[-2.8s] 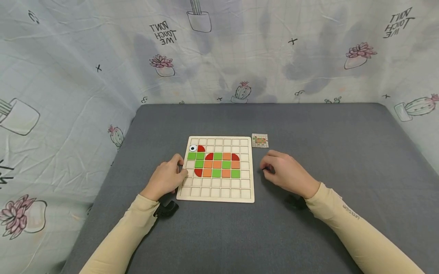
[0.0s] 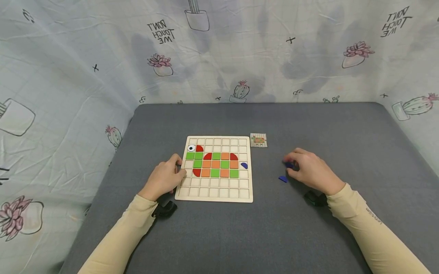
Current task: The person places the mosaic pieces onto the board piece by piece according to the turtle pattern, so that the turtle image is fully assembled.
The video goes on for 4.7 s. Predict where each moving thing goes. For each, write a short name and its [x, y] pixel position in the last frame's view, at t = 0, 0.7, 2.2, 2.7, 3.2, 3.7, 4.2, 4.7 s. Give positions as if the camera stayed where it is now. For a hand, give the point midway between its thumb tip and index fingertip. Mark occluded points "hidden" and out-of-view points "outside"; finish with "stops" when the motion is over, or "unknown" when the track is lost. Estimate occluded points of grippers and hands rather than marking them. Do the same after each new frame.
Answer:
blue semicircle mosaic piece: [289, 164] [292, 165] [263, 164] [227, 172] [203, 180] [203, 183] stops
right hand: [285, 167] [288, 171] [260, 166] [223, 176] [201, 183] [201, 185] [205, 186] [243, 182]

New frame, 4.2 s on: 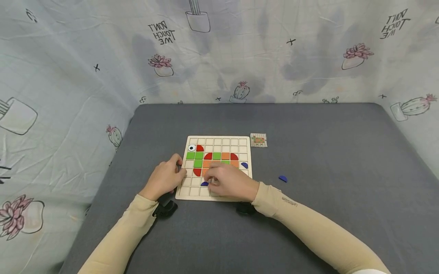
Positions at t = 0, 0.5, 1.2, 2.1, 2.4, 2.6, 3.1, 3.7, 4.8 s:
blue semicircle mosaic piece: [283, 179] [283, 178] [284, 178] [274, 176] [257, 176] [245, 178] [225, 181] [224, 184] [225, 185]
right hand: [206, 186] [243, 182] [278, 179] [270, 180] [253, 181] [241, 182] [221, 185] [220, 187] [240, 144]

